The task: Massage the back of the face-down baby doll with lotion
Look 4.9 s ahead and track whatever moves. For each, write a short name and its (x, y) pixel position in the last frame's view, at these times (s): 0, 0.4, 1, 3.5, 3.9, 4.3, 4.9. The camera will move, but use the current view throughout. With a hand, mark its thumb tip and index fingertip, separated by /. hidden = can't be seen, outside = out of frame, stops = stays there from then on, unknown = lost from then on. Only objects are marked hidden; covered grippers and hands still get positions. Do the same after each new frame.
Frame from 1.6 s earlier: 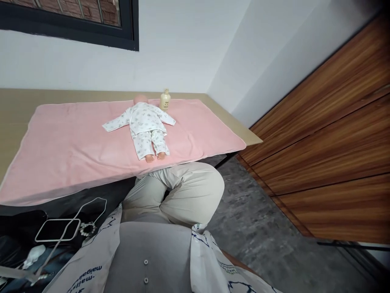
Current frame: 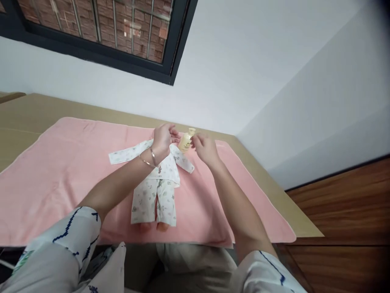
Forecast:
left hand: (173, 124)/(174, 126) (177, 119)/(184, 124) (173, 121)/(180, 124) (164, 140)/(174, 139) (157, 136)/(159, 144) (154, 138)/(157, 138) (157, 139)/(159, 139)
right hand: (196, 138)/(190, 142) (192, 130)/(192, 122) (186, 132)/(182, 127) (157, 151)/(159, 132) (157, 149)/(154, 138) (159, 148)/(160, 141) (159, 147)/(156, 141)

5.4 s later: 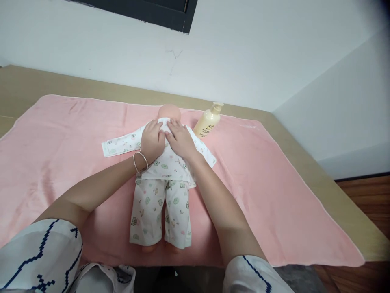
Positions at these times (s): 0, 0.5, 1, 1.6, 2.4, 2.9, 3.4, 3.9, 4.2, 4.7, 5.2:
right hand: (167, 132)/(165, 124) (169, 133)/(173, 127) (169, 134)/(172, 129) (174, 131)/(174, 125) (169, 134)/(171, 135) (169, 135)/(172, 137) (169, 132)/(173, 124) (169, 134)/(172, 135) (172, 130)/(172, 127) (171, 134)/(170, 126) (170, 136)/(168, 132)

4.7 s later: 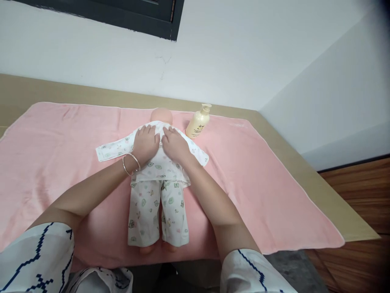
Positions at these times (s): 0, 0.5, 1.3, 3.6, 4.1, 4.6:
baby doll in white patterned pajamas: (159, 170) (159, 169) (159, 168) hidden (164, 158) (163, 163)
left hand: (157, 135)/(156, 128) (158, 139)/(157, 127) (149, 130)/(154, 127) unknown
right hand: (164, 136)/(163, 128) (164, 138)/(162, 134) (159, 137)/(158, 127) (187, 196)/(176, 186) (195, 147)/(184, 139) (174, 116)/(169, 107)

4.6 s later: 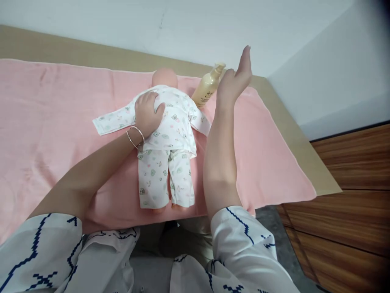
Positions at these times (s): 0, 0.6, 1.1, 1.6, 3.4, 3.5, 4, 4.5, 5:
left hand: (167, 103)/(163, 95) (182, 45)/(203, 57) (190, 40)/(207, 55) (171, 66)/(188, 71) (190, 68)/(193, 6) (170, 41)/outside (245, 153)/(262, 103) (148, 77)/(157, 87) (147, 89)/(155, 97)
right hand: (187, 74)/(178, 63) (206, 73)/(213, 50) (209, 75)/(210, 58) (200, 75)/(201, 57) (204, 85)/(176, 44) (168, 111)/(141, 71) (259, 63)/(206, 30) (164, 107)/(156, 88) (163, 106)/(169, 95)

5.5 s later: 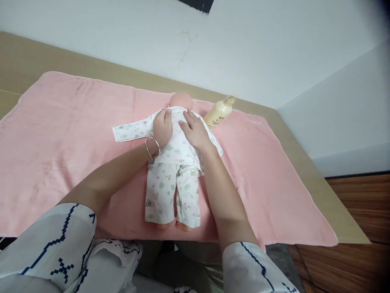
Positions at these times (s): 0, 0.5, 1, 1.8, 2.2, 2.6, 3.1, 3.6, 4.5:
left hand: (170, 107)/(173, 116) (172, 115)/(175, 114) (180, 119)/(177, 111) (177, 118)/(178, 114) (181, 123)/(182, 114) (180, 121)/(182, 112) (184, 124)/(183, 123) (182, 123)/(181, 119) (182, 123)/(181, 122)
right hand: (181, 121)/(184, 112) (181, 121)/(178, 113) (186, 122)/(186, 122) (183, 128)/(182, 127) (189, 119)/(185, 116) (189, 119)/(185, 115) (191, 120)/(185, 117) (188, 120)/(184, 122) (188, 119)/(184, 121)

